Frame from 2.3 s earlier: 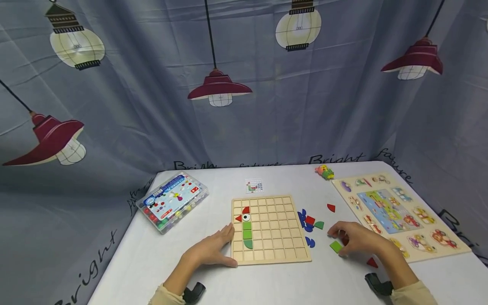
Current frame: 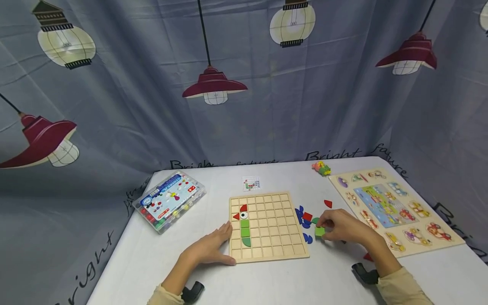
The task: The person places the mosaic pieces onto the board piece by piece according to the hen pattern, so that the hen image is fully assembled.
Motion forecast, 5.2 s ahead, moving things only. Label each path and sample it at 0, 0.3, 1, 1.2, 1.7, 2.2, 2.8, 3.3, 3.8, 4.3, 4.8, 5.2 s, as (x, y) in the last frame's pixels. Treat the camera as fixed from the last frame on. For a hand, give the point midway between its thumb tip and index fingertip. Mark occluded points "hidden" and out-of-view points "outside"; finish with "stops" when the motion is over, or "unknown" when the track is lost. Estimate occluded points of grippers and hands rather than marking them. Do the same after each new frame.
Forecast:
light green square tile: (320, 231) (308, 226) (291, 225) (287, 226) (271, 233) (258, 239) (256, 241) stops
right hand: (325, 235) (313, 230) (296, 228) (292, 229) (276, 235) (263, 242) (260, 245) (258, 246) (258, 246) (258, 245) (264, 243) (271, 242)

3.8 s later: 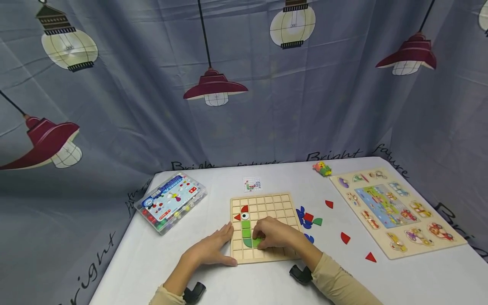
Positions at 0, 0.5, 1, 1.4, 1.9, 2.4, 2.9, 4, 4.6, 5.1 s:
right hand: (260, 246) (260, 246) (265, 243) (272, 243) (293, 241) (330, 248) (347, 253) (374, 261) stops

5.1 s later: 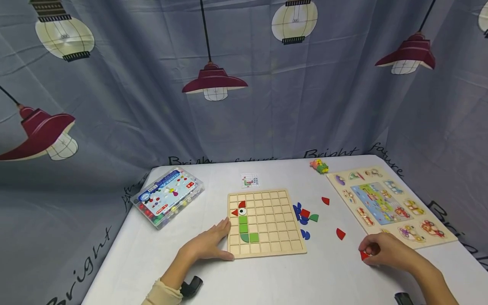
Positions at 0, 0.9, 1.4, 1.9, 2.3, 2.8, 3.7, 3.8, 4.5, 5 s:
red triangle tile: (364, 254) (361, 256) (358, 252) (343, 245) (326, 241) (310, 236) (315, 243) (314, 242) (281, 240) (261, 241)
right hand: (367, 258) (366, 259) (363, 256) (347, 250) (331, 245) (314, 241) (319, 246) (318, 245) (287, 242) (266, 244)

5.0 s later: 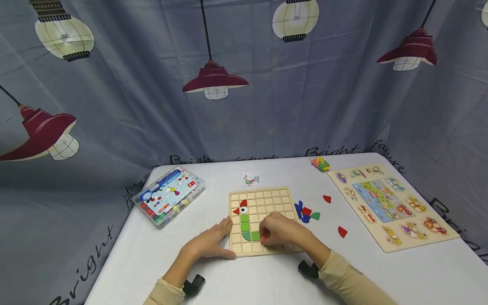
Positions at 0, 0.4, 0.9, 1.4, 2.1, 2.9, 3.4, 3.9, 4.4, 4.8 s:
red triangle tile: (263, 240) (254, 243) (254, 245) (256, 247) stops
right hand: (268, 242) (259, 246) (257, 247) (259, 250) (260, 252) (262, 250) (265, 245) (280, 236) (310, 220) (325, 217)

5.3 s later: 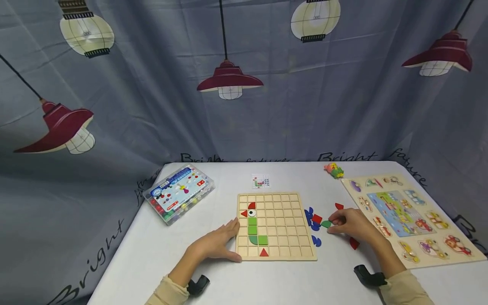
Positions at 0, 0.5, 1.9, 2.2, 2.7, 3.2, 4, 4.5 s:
green quarter-circle tile: (326, 224) (326, 223) (329, 221) (329, 221) (329, 221) (326, 219) (309, 218) (289, 225)
right hand: (334, 229) (333, 226) (334, 224) (335, 225) (335, 225) (332, 223) (315, 220) (296, 228)

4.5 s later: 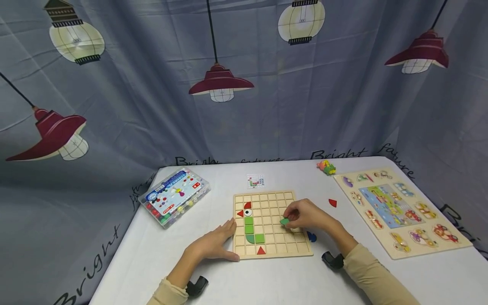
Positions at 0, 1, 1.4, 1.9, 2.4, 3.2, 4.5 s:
green quarter-circle tile: (284, 222) (272, 234) (269, 236) stops
right hand: (291, 225) (276, 237) (274, 237) (272, 239) (273, 239) (273, 238) (298, 220)

